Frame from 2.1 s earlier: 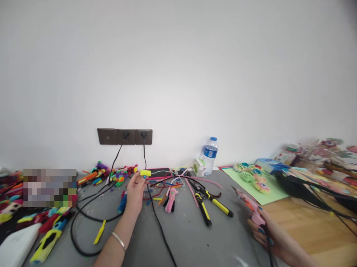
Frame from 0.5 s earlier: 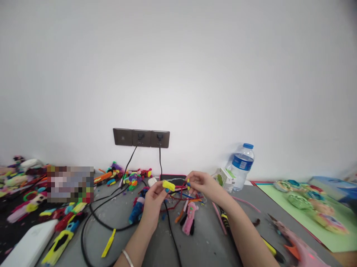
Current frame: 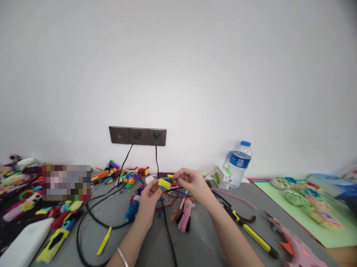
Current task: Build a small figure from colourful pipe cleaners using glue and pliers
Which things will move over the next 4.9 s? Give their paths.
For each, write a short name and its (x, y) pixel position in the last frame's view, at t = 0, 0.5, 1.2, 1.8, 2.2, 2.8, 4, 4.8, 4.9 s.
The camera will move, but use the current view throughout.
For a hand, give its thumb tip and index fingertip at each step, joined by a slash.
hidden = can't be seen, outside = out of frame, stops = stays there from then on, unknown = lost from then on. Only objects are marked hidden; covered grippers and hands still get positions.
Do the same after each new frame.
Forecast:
right hand: (176, 180)/(175, 179) (176, 176)/(178, 177) (174, 180)/(172, 181) (174, 187)/(172, 188) (178, 179)/(176, 179) (175, 187)/(170, 186) stops

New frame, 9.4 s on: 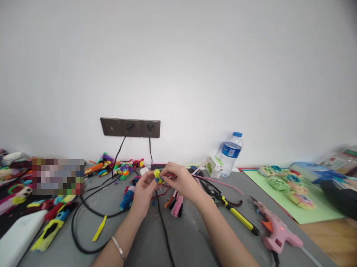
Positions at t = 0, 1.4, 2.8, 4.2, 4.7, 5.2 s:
folded yellow pipe cleaner piece: (157, 175) (165, 178) (161, 178) (165, 184) (165, 184) (162, 179)
left hand: (159, 178)/(156, 173) (162, 181)/(161, 178) (158, 180)/(155, 179) (166, 186)/(163, 181) (163, 186)/(161, 182) (161, 182)/(158, 178)
right hand: (165, 176)/(161, 178) (170, 177)/(167, 173) (164, 178)/(165, 177) unknown

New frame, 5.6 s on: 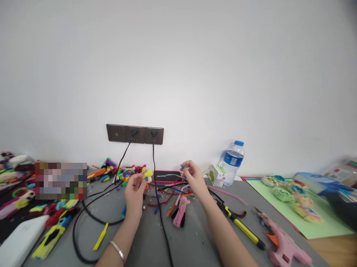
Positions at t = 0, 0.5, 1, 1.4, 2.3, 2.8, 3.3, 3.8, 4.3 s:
folded yellow pipe cleaner piece: (148, 174) (159, 179) (161, 180) stops
left hand: (147, 179)/(143, 176) (155, 184)/(152, 181) (160, 185)/(156, 184) (159, 185)/(157, 184) (159, 185)/(157, 184) (157, 188)/(157, 188) (157, 187)/(157, 189) (155, 187)/(154, 187) (158, 187)/(157, 187)
right hand: (183, 168)/(181, 167) (170, 179)/(167, 173) (169, 183)/(164, 179) (169, 181)/(166, 181) (168, 181)/(165, 181) (167, 182)/(165, 183) (167, 181)/(163, 181) (168, 179)/(162, 182) (164, 184)/(162, 181)

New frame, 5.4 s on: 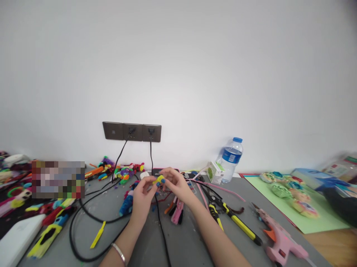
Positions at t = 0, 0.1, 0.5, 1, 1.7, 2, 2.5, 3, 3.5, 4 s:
folded yellow pipe cleaner piece: (160, 179) (160, 180) (161, 181) (161, 183) (163, 181) (164, 187) (169, 196) (165, 195) stops
yellow and black pliers: (221, 211) (221, 211) (221, 211) (221, 211) (221, 211) (221, 211) (221, 221) (279, 252) (236, 226) (195, 226)
left hand: (158, 184)/(156, 181) (158, 184)/(156, 183) (158, 184)/(156, 186) (158, 184)/(156, 185) (162, 186)/(157, 186) (166, 192)/(159, 183) (170, 203)/(165, 188) (169, 204)/(167, 187) (168, 198)/(160, 190) (170, 199)/(162, 195)
right hand: (162, 179)/(160, 175) (161, 180)/(161, 177) (162, 178)/(161, 179) (162, 179)/(163, 180) (163, 175)/(161, 179) (190, 193)/(189, 186) (220, 234)/(225, 205) outside/(256, 221) (237, 237)/(229, 213) (205, 241)/(196, 213)

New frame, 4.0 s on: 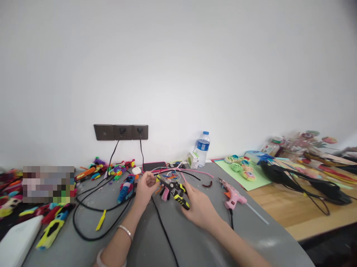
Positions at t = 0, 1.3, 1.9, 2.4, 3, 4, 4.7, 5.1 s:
folded yellow pipe cleaner piece: (157, 179) (150, 172) (149, 169) (149, 169) (150, 169) (144, 176) (127, 175) (139, 173)
yellow and black pliers: (178, 194) (174, 171) (168, 178) (169, 178) (170, 177) (170, 172) stops
left hand: (160, 182)/(153, 180) (152, 175)/(151, 170) (149, 173)/(148, 169) (149, 173)/(148, 169) (149, 172)/(147, 168) (153, 173)/(152, 172) (134, 167)/(134, 174) (138, 170)/(141, 168)
right hand: (186, 205)/(180, 188) (175, 179)/(173, 168) (170, 187)/(165, 175) (170, 187)/(166, 177) (171, 184)/(168, 174) (175, 177)/(170, 164) stops

